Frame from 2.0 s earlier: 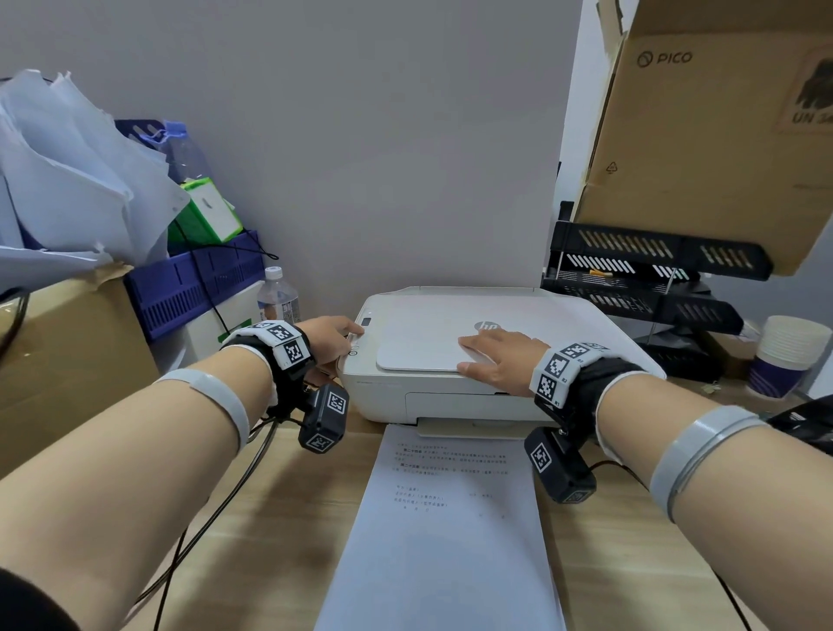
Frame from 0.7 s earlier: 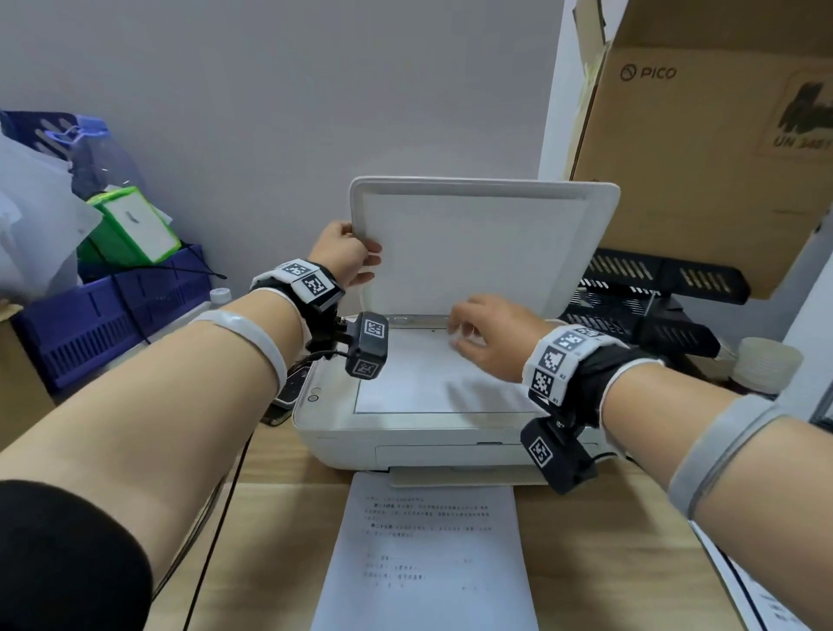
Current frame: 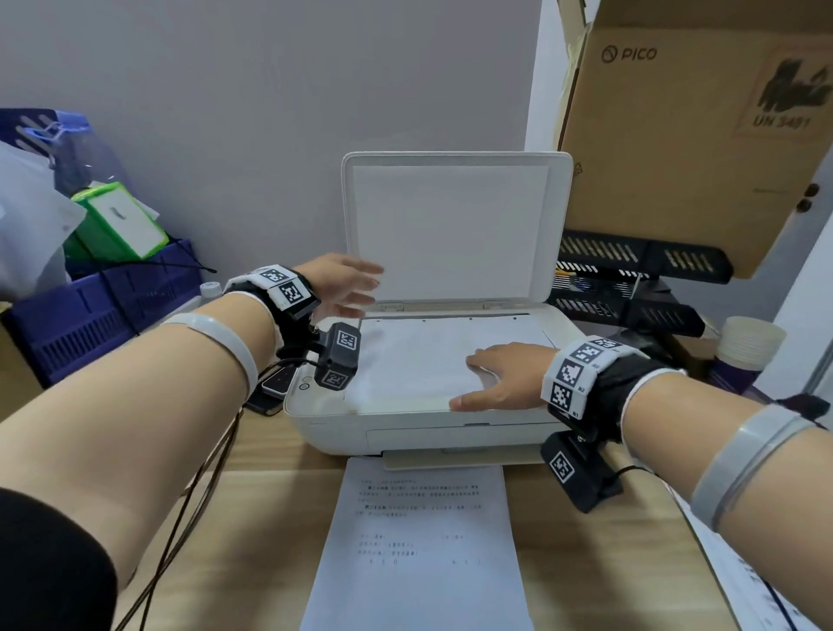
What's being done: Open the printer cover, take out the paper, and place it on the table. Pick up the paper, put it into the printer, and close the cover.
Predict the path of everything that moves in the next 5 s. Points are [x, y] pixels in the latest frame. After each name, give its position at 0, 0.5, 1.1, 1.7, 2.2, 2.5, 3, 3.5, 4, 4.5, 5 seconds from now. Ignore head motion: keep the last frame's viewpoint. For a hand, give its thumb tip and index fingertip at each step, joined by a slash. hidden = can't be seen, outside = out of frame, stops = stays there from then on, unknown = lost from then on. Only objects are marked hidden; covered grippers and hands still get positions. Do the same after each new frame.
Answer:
paper with gray map: [449, 362] [452, 372] [553, 325] outside outside [819, 620] stops
paper with sparse text: [419, 553] [419, 553] [419, 553] [419, 553] [419, 553] [419, 553] [419, 553] [409, 599] [415, 593] [502, 430] [474, 262]
left hand: [374, 289]/[384, 273] [399, 368]/[409, 354] [443, 311]/[448, 298] [726, 384]/[712, 348] [760, 453]/[778, 435] [675, 410]/[683, 412] [469, 435]/[471, 441] [417, 538]/[429, 478] [468, 519]/[481, 430] [461, 326]/[442, 328] [374, 227]/[366, 231]
right hand: [452, 402]/[475, 371] [495, 420]/[483, 381] [618, 291]/[611, 293] outside outside [628, 534]/[640, 545] [483, 556]/[520, 555] [511, 539]/[520, 555] [522, 538]/[533, 543] [567, 425]/[574, 407] [622, 238]/[582, 225]

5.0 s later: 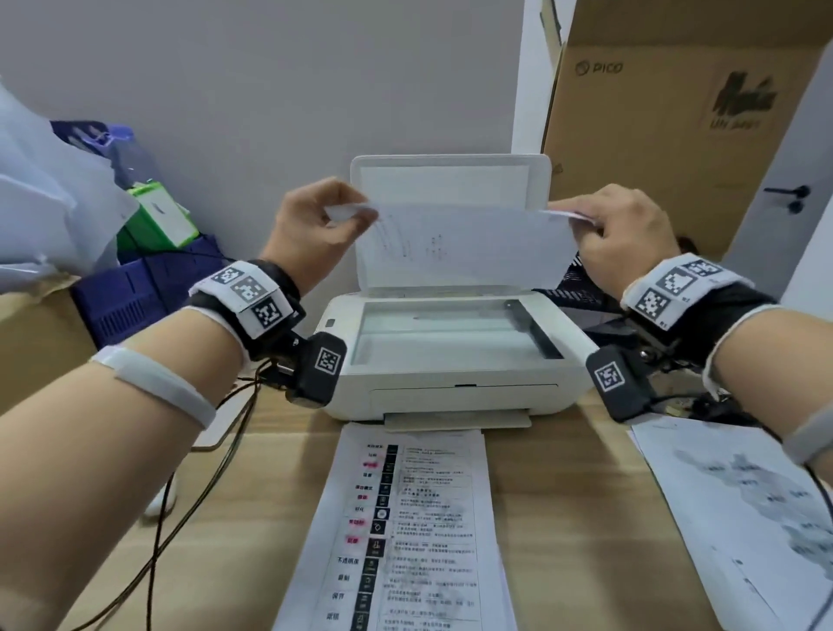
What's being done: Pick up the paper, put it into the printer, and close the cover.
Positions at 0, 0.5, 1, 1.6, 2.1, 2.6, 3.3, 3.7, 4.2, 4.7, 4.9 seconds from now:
white printer cover: [450, 193] [450, 193] [450, 193] [450, 193] [447, 221] [444, 250] [463, 324] stops
paper with sparse text: [462, 245] [447, 327] [454, 327] [442, 327] [442, 327] [442, 327] hidden hidden hidden hidden hidden
left hand: [376, 210]/[370, 213] [393, 349]/[392, 351] [389, 351]/[395, 345] [388, 313]/[389, 312] [377, 223]/[349, 211] [360, 249]/[361, 251] [318, 334]/[333, 316] [307, 336]/[327, 330] [309, 336]/[328, 335] [302, 343]/[327, 331] [303, 344]/[324, 325]
right hand: [577, 217]/[547, 208] [531, 346]/[514, 341] [532, 347]/[530, 345] [526, 328]/[524, 319] [475, 248]/[470, 226] [442, 256]/[440, 213] [426, 346]/[422, 333] stops

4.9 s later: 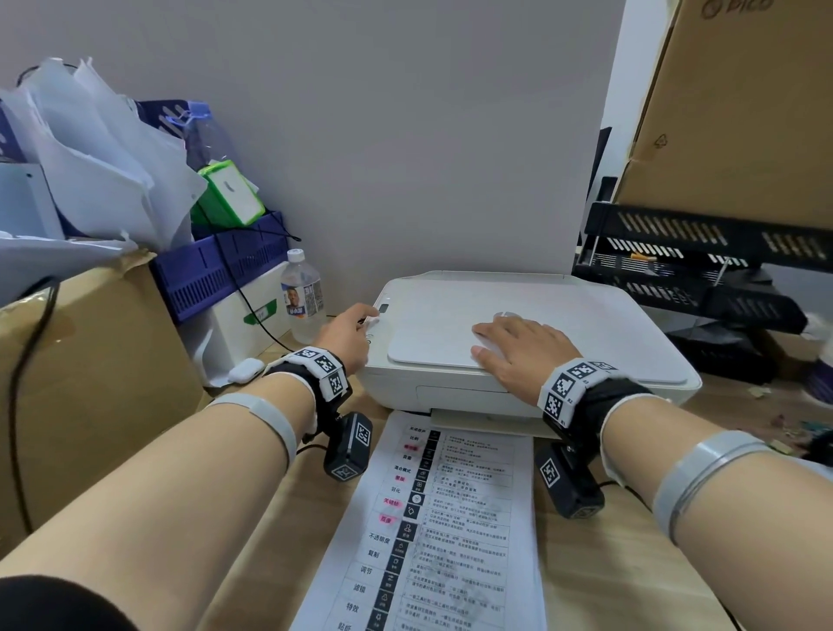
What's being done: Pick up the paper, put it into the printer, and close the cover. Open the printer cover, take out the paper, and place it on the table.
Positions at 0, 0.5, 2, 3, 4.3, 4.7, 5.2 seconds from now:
white printer cover: [526, 328] [526, 328] [526, 328] [512, 314] [517, 204] stops
paper with sparse text: hidden hidden hidden hidden [510, 319] [541, 334] outside
left hand: [353, 331]/[375, 313] [358, 322]/[370, 310] [358, 322]/[370, 311] [372, 316]/[404, 317] [429, 236]/[424, 199] [478, 222]/[487, 258] [654, 300]/[643, 287]
right hand: [478, 346]/[476, 326] [478, 346]/[476, 327] [478, 347]/[477, 327] [477, 346]/[480, 329] [538, 362]/[559, 341] [629, 339]/[635, 358] outside

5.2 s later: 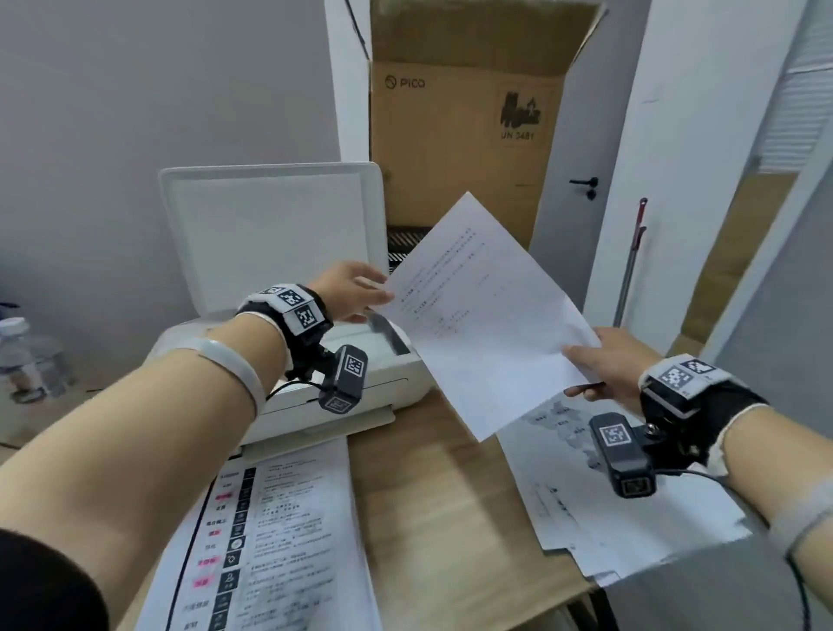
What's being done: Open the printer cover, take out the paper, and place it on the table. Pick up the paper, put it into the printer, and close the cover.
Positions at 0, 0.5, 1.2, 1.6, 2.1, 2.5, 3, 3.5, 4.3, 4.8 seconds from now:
paper with sparse text: [484, 316] [607, 446] [500, 398] stops
paper with black stripe and pink marks: [267, 546] [267, 546] [267, 546] [267, 546] [270, 588] [278, 584] [325, 577] [354, 473] [292, 296] [303, 345]
left hand: [396, 295]/[389, 286] [517, 392]/[518, 383] [318, 462]/[320, 462] [231, 505]/[232, 489] [234, 504]/[234, 490] [242, 506]/[240, 485] [284, 467]/[285, 427] [298, 385]/[277, 384] [208, 320]/[212, 324] [232, 372]/[230, 380]
right hand: [566, 350]/[562, 348] [698, 477]/[697, 473] [352, 498]/[368, 505] [334, 526]/[352, 522] [332, 510]/[346, 512] [330, 519]/[358, 512] [368, 480]/[391, 497] [351, 389]/[362, 389] [376, 303]/[358, 294] [361, 353]/[362, 347]

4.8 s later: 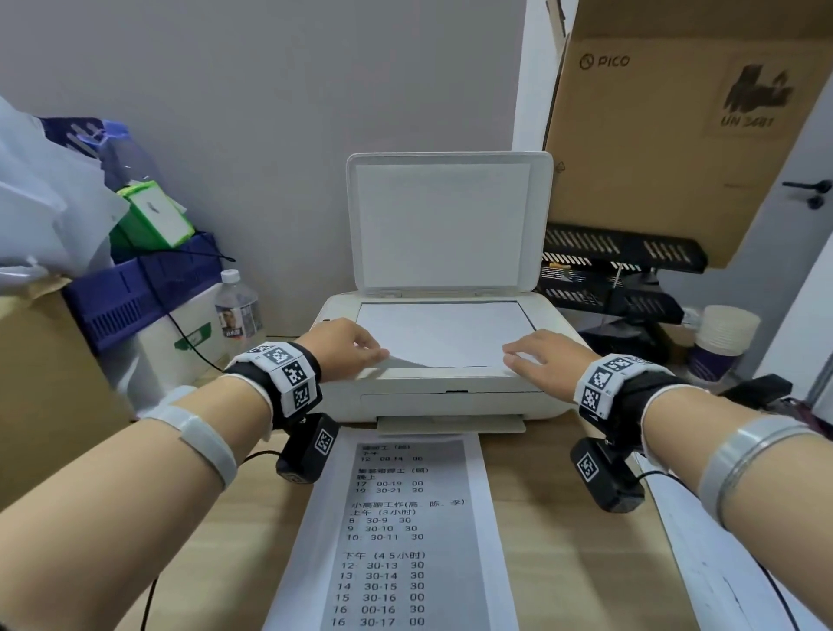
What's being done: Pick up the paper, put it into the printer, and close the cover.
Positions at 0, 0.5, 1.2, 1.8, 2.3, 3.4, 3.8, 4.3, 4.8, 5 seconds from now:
white printer cover: [449, 224] [449, 224] [449, 221] [452, 313] [458, 330] stops
left hand: [385, 348]/[380, 355] [381, 303]/[374, 294] [357, 201]/[356, 209] [308, 330]/[326, 313] [297, 357]/[323, 336] [302, 354]/[322, 340] [304, 351]/[318, 334] stops
right hand: [507, 355]/[505, 348] [490, 320]/[496, 307] [443, 225]/[438, 169] [396, 346]/[407, 324] [403, 353]/[407, 339] stops

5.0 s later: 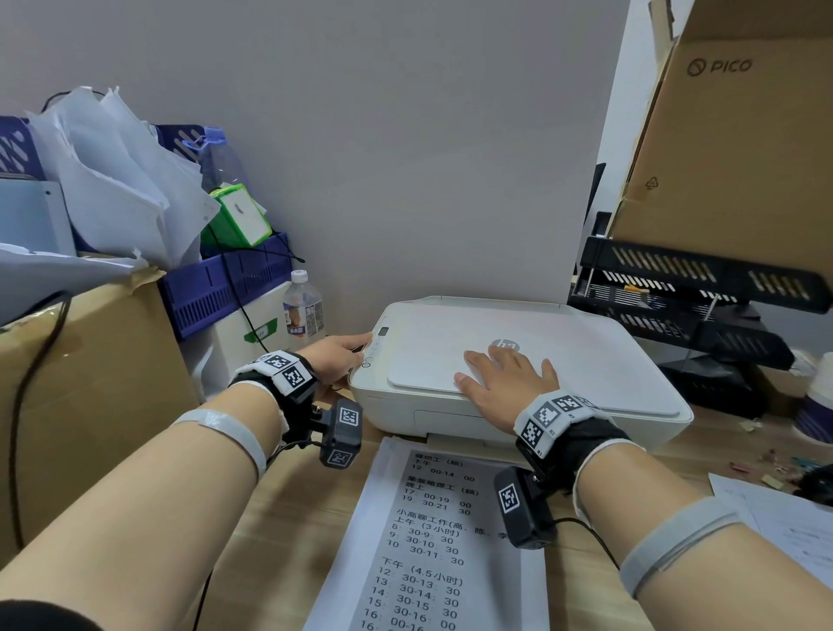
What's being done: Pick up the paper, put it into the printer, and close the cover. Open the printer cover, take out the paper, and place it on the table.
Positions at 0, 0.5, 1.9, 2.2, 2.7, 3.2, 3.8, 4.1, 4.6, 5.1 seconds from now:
white printer cover: [523, 354] [523, 354] [520, 353] [528, 322] [527, 243] [519, 239] [513, 233] stops
paper with black stripe and pink marks: [437, 347] [437, 347] [437, 347] [437, 347] [486, 243] [481, 315] [522, 279] [741, 299] outside outside
left hand: [364, 359]/[378, 341] [363, 359]/[377, 341] [371, 337]/[371, 344] [405, 307]/[404, 321] [408, 184]/[422, 219] [427, 192]/[429, 205] [445, 188]/[452, 213] [594, 270]/[586, 274] [797, 499]/[798, 502] [674, 499]/[675, 504]
right hand: [462, 374]/[467, 353] [462, 374]/[468, 353] [460, 388]/[476, 374] [470, 324]/[492, 327] [521, 287]/[524, 250] [539, 341]/[536, 340] [617, 283]/[613, 289] outside outside [796, 544]/[807, 552]

